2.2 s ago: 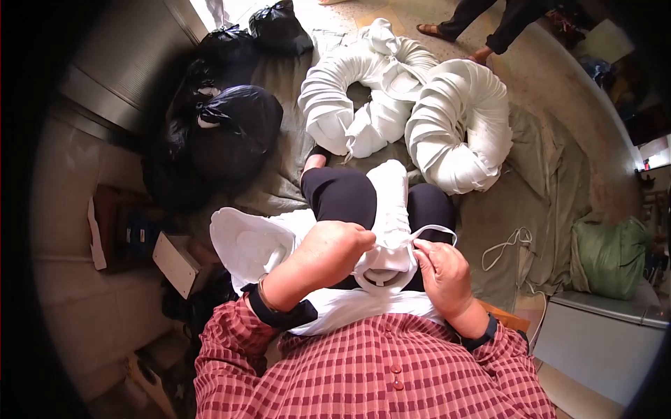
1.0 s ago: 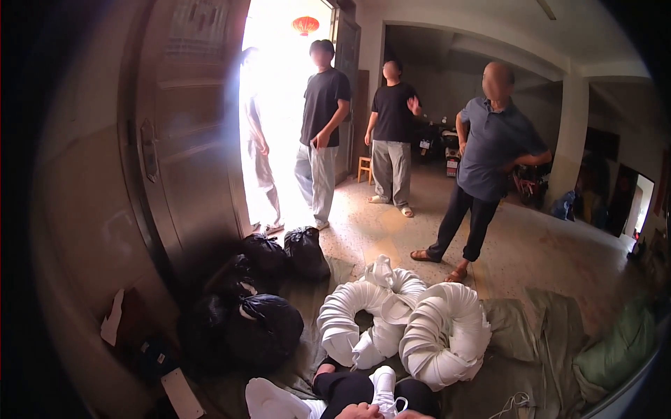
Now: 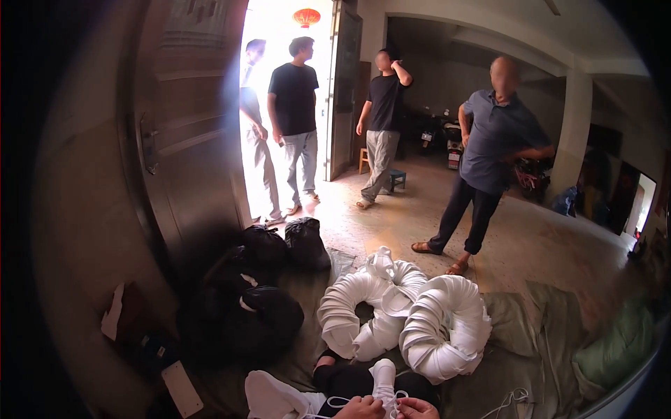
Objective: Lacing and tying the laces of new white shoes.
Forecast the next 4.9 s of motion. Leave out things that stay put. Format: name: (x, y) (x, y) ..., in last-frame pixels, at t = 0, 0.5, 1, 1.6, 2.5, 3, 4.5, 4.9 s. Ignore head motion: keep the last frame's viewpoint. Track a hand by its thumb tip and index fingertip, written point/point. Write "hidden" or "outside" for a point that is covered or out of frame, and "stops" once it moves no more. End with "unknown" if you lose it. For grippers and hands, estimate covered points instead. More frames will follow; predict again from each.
white shoelace: (382, 400) (380, 399) (383, 401) (382, 399) (377, 413) outside outside (379, 418)
left hand: (375, 418)/(374, 415) outside (390, 405)/(385, 407) (385, 411)/(383, 410) outside (344, 387)/(352, 396) outside outside
right hand: (403, 406)/(399, 399) (403, 405)/(399, 399) (392, 410)/(392, 397) (388, 415)/(389, 403) (385, 418)/(384, 386) outside (395, 409)/(397, 406) (389, 411)/(394, 405)

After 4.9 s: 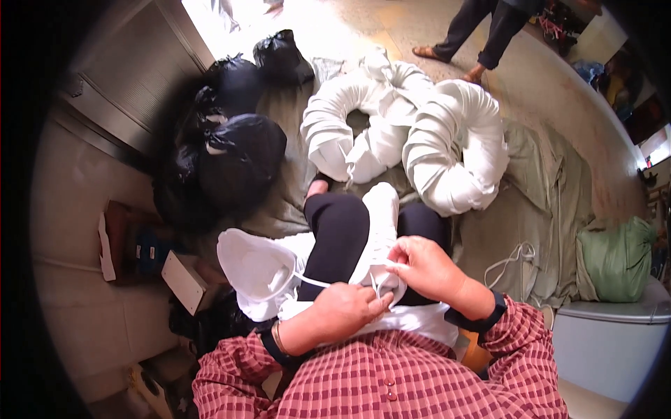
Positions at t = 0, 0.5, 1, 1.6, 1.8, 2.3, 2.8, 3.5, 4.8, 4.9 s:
white shoelace: (377, 279) (383, 272) (377, 283) (382, 279) (381, 270) (428, 288) (379, 264) (379, 266) (383, 265) (385, 264)
left hand: (375, 315)/(391, 297) (384, 306)/(395, 291) (356, 322)/(370, 307) (366, 275)/(374, 260) (363, 291)/(375, 271) (398, 298)/(403, 282) (246, 216)/(253, 225) (339, 282)/(351, 269) (360, 280)/(351, 276) (360, 282)/(350, 275)
right hand: (390, 269)/(396, 260) (394, 263)/(396, 256) (415, 296)/(402, 285) (397, 310)/(390, 305) (395, 316)/(389, 312) (461, 274)/(435, 271) (495, 249)/(491, 242) (421, 279)/(420, 273) (400, 282)/(405, 272) (394, 282)/(403, 277)

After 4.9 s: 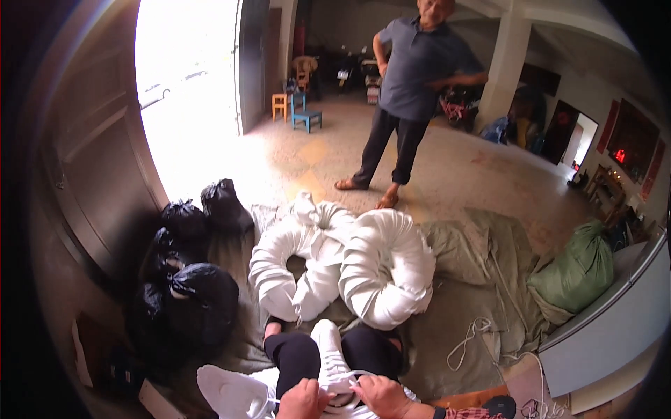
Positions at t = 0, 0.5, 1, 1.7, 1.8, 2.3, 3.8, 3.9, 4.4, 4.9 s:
white shoelace: (342, 377) (334, 370) (343, 371) (324, 368) (328, 371) (331, 378) (334, 387) (336, 383) (342, 388) (338, 395)
left hand: (325, 394)/(315, 390) (319, 393)/(321, 385) (331, 393)/(331, 385) (336, 386)/(334, 387) (336, 385)/(335, 385) (331, 386)/(329, 386) (329, 386)/(327, 384) (328, 381)/(324, 376) (330, 385)/(328, 378) (346, 408)/(353, 389)
right hand: (354, 389)/(361, 383) (352, 391)/(345, 380) (346, 403)/(340, 400) (342, 385)/(340, 375) (342, 384)/(339, 370) (348, 392)/(337, 367) (349, 415)/(341, 410) (349, 418)/(341, 413) (343, 414)/(336, 409) (344, 410)/(333, 412)

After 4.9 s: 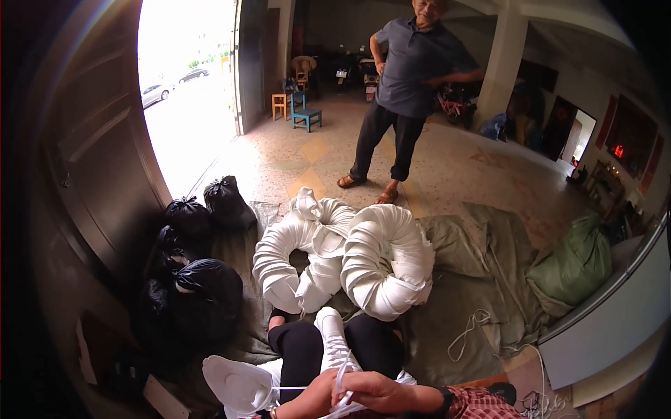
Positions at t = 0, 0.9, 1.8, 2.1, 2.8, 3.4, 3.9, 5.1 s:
white shoe upper: (335, 347) (337, 367) (336, 342) (335, 343) (335, 340) (338, 353) (336, 348) (334, 348)
white shoelace: (342, 381) (343, 331) (339, 361) (339, 361) (343, 358) (342, 375) (342, 365) (339, 370)
left hand: (349, 395)/(356, 376) (344, 313)/(351, 328) (334, 372)/(333, 372) (340, 377)/(345, 374) (345, 366)/(353, 355) outside/(360, 415) (329, 388)/(339, 374) (327, 371)/(323, 378)
right hand: (348, 395)/(337, 396) (352, 369)/(345, 360) (351, 362)/(339, 363) (346, 373)/(337, 369) (352, 367)/(354, 360) (384, 381)/(378, 380) (359, 378)/(356, 367) (352, 376)/(355, 360)

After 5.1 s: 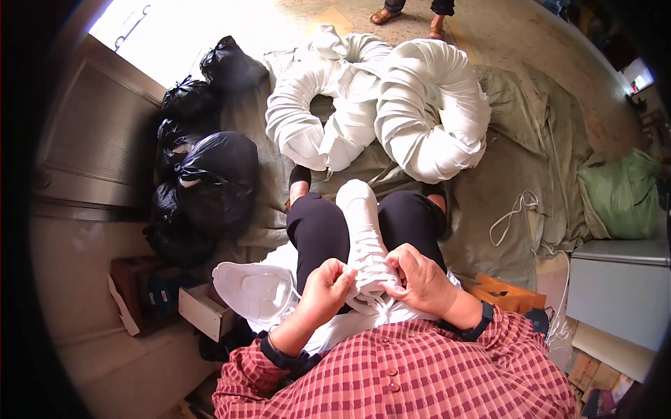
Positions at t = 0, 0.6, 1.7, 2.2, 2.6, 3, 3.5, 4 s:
white shoe upper: (365, 243) (369, 230) (375, 234) stops
white shoelace: (370, 277) hidden (371, 257) stops
white shoe upper: (253, 290) hidden (250, 294) (328, 320) (306, 260) (307, 292) (310, 292) (310, 283)
left hand: (355, 271)/(350, 279) (359, 286)/(360, 258) (245, 293)/(239, 294) (366, 309)/(379, 282) (342, 276)/(343, 263) (338, 319)/(314, 298) (325, 302)/(314, 287) (314, 309)/(302, 295)
right hand: (386, 281)/(391, 261) (389, 282)/(388, 270) (369, 333)/(376, 325) (350, 305)/(345, 277) (351, 304)/(344, 297) (354, 295)/(341, 292) (347, 317)/(337, 309) (346, 316)/(333, 297)

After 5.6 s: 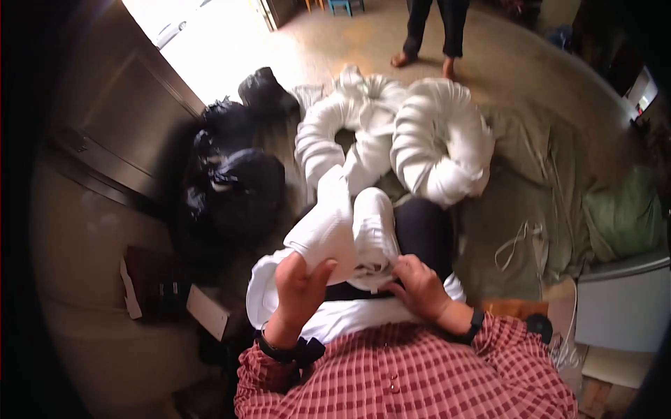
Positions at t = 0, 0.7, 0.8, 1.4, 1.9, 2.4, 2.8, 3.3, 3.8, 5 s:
white shoe upper: (325, 228) (384, 243) (382, 246) (379, 241) (381, 237) (373, 243) (371, 240) (370, 239) (374, 243) (378, 227)
left hand: (336, 265)/(327, 261) (388, 306)/(388, 289) (377, 314)/(378, 294) (373, 300)/(381, 280) (391, 289)/(386, 285) (359, 289)/(345, 266) (356, 281)/(351, 261) (360, 288)/(352, 266) (359, 289)/(351, 261) (366, 285)/(360, 264)
right hand: (388, 286)/(393, 266) (395, 280)/(414, 258) (389, 284)/(414, 266) (385, 271)/(400, 244) (402, 273)/(412, 252) (400, 280)/(405, 245) (398, 287)/(395, 248) (386, 291)/(366, 270) (386, 272)/(387, 239) (382, 280)/(375, 250)

